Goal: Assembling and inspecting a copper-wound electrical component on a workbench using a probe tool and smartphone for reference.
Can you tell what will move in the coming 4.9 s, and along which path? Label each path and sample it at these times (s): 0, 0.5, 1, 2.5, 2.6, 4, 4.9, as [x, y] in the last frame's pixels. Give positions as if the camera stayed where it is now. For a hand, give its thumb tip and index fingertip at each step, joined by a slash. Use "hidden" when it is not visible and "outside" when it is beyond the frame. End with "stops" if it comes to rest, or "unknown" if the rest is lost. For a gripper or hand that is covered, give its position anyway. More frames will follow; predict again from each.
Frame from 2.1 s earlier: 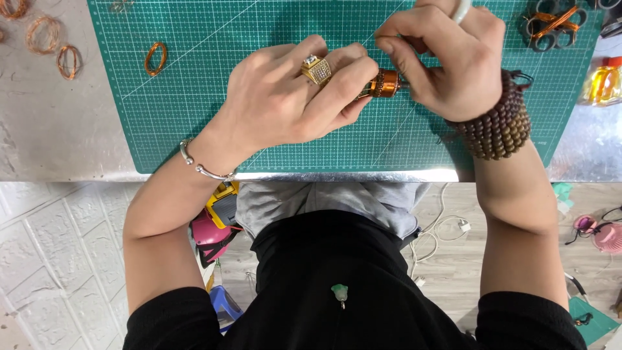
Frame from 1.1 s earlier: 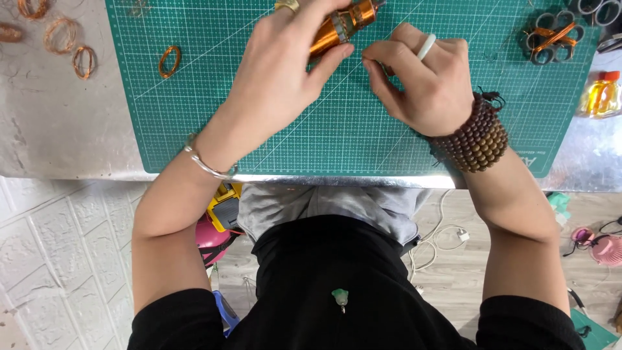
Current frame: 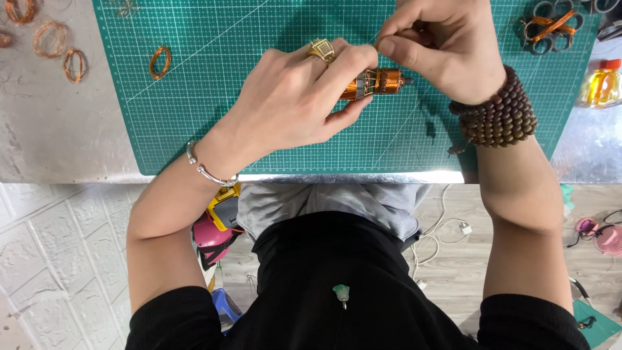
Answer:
copper-wound motor armature: [360, 85] [357, 78] [329, 29] [360, 98] [360, 97] [340, 38] [358, 91]
thin copper wire strand: [376, 44] [371, 47] [364, 40] [374, 67] [375, 67] [363, 47] [374, 56]
left hand: [365, 87]/[363, 62] [365, 78]/[362, 58] [349, 42]/[336, 6] [360, 91]/[369, 86] [360, 91]/[370, 87] [342, 53]/[351, 12] [365, 92]/[363, 65]
right hand: [383, 40]/[382, 45] [372, 40]/[376, 51] [370, 39]/[373, 53] [376, 52]/[389, 67] [375, 51]/[389, 66] [371, 42]/[376, 54] [375, 54]/[383, 60]

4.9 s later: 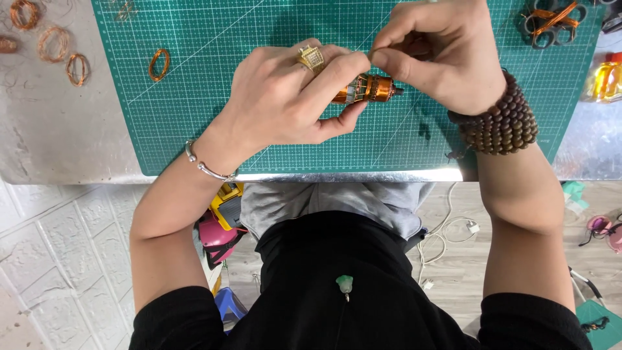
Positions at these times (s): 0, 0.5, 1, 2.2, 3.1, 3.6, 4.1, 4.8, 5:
copper-wound motor armature: [354, 89] [350, 90] [331, 35] [343, 82] [333, 35] [345, 66] [348, 75] [341, 55] [345, 71]
thin copper wire strand: [370, 54] [367, 58] [362, 44] [359, 40] [354, 49] [360, 33] hidden hidden hidden
left hand: [361, 90]/[358, 63] [355, 89]/[350, 69] [350, 44]/[342, 12] [357, 77]/[356, 55] [335, 50]/[339, 15] [349, 75]/[350, 40] [360, 76]/[354, 52] [343, 64]/[338, 37] [348, 71]/[341, 52]
right hand: [371, 52]/[379, 58] [368, 53]/[376, 59] [355, 36]/[367, 48] [360, 27]/[368, 41] [360, 48]/[366, 63] [362, 21]/[375, 29] unknown

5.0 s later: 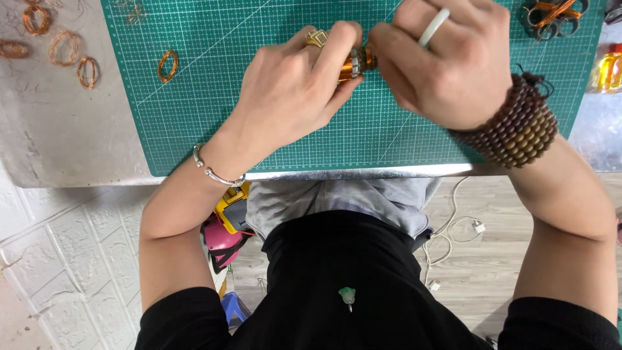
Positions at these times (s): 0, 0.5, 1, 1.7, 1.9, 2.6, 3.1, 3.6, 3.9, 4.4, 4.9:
copper-wound motor armature: [352, 64] [359, 77] [342, 34] [358, 84] [353, 46] [360, 75] [364, 81] [325, 14] [295, 1] outside [302, 8]
thin copper wire strand: hidden [371, 40] [361, 53] [366, 57] [367, 58] [369, 49] [371, 42] [359, 39] [356, 14] outside [340, 1]
left hand: [354, 65]/[349, 45] [367, 80]/[361, 57] [352, 51]/[346, 15] [374, 89]/[365, 57] [364, 64]/[355, 27] [364, 61]/[351, 62] [374, 76]/[364, 63] [344, 23]/outside [307, 7]/outside outside [317, 14]/outside
right hand: [381, 19]/[391, 44] [375, 26]/[382, 37] [374, 60]/[370, 63] [399, 57]/[393, 74] [375, 61]/[382, 80] [383, 34]/[387, 45] [377, 35]/[377, 42] [372, 52]/[368, 52] [395, 27]/[387, 22] [408, 17]/[411, 3] [345, 6]/outside

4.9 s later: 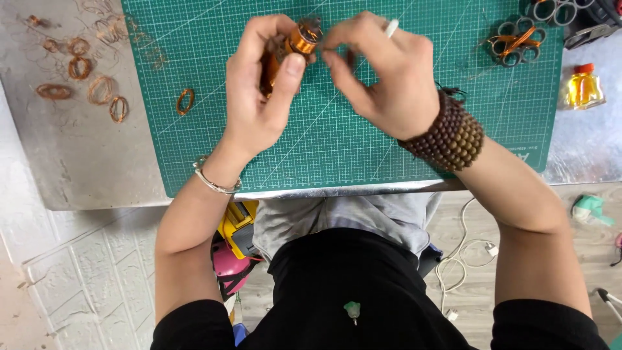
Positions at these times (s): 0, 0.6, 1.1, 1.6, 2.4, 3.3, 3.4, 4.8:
copper-wound motor armature: [290, 55] [288, 67] [244, 39] [179, 19] [123, 0] [280, 41] [283, 38] [342, 107]
thin copper wire strand: [322, 48] [331, 64] [350, 26] [346, 15] hidden [309, 62] [311, 58] [346, 65]
left hand: [300, 59]/[300, 39] [301, 69]/[301, 50] [247, 40]/[254, 12] [173, 21]/outside outside [296, 45]/[281, 19] [303, 53]/[285, 24] [342, 103]/[344, 87]
right hand: [326, 51]/[330, 45] [356, 50]/[363, 48] [431, 39]/[441, 43] [466, 37]/[477, 35] [497, 26]/outside [316, 66]/[318, 63] [320, 60]/[324, 63] [346, 47]/[353, 53]

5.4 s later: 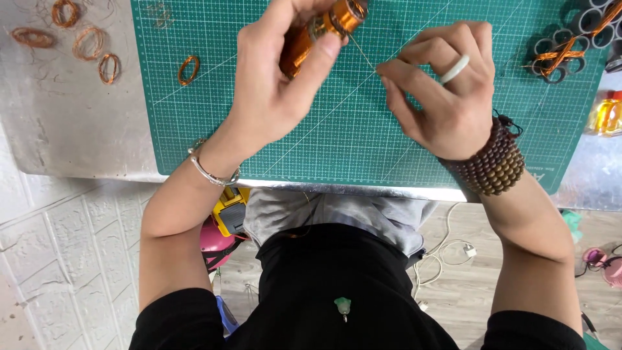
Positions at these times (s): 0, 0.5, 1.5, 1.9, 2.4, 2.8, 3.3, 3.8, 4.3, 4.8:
copper-wound motor armature: [319, 34] [357, 59] [376, 106] [361, 82] [336, 52] [346, 60] [356, 68] [347, 60] [347, 60] [349, 65]
thin copper wire strand: [364, 54] [374, 74] [388, 65] [394, 56] [416, 25] [398, 52] [413, 44] [414, 69] [397, 74] [396, 90]
left hand: [337, 38]/[340, 7] [368, 78]/[366, 42] [381, 127]/[383, 86] [377, 90]/[374, 66] [349, 54]/[351, 36] [359, 66]/[362, 45] [372, 74]/[375, 61] [363, 65]/[363, 46] [366, 66]/[365, 47] [366, 72]/[366, 49]
right hand: [382, 68]/[383, 70] [382, 76]/[390, 80] [399, 53]/[403, 63] [404, 54]/[401, 56] [433, 45]/[415, 31] [412, 53]/[395, 45] [429, 40]/[424, 46] [454, 38]/[439, 64] [415, 74]/[420, 82] [416, 66]/[410, 59]

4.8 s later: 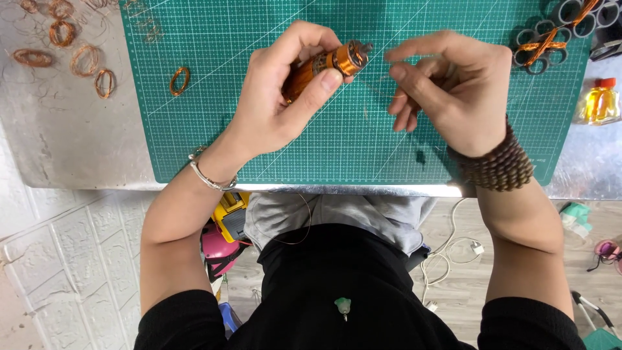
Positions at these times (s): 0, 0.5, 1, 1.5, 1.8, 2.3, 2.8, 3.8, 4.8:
copper-wound motor armature: [324, 70] [312, 53] [315, 54] [320, 44] [328, 62] [359, 130] [323, 70] [318, 44] [360, 97]
thin copper wire strand: [375, 91] [368, 76] [389, 94] [349, 100] [377, 89] [390, 63] [359, 93] [341, 57] [364, 72]
left hand: [340, 76]/[340, 54] [310, 50]/[322, 38] [313, 49]/[327, 39] [336, 47]/[327, 32] [347, 73]/[335, 42] [375, 136]/[364, 110] [340, 82]/[334, 46] [340, 49]/[328, 26] [369, 102]/[361, 79]
right hand: [392, 67]/[386, 61] [384, 96]/[389, 99] [424, 102]/[422, 113] [362, 140]/[365, 127] [394, 90]/[390, 106] [408, 19]/[419, 39] [363, 94]/[366, 100] [372, 70]/[350, 59] [373, 62]/[375, 64]

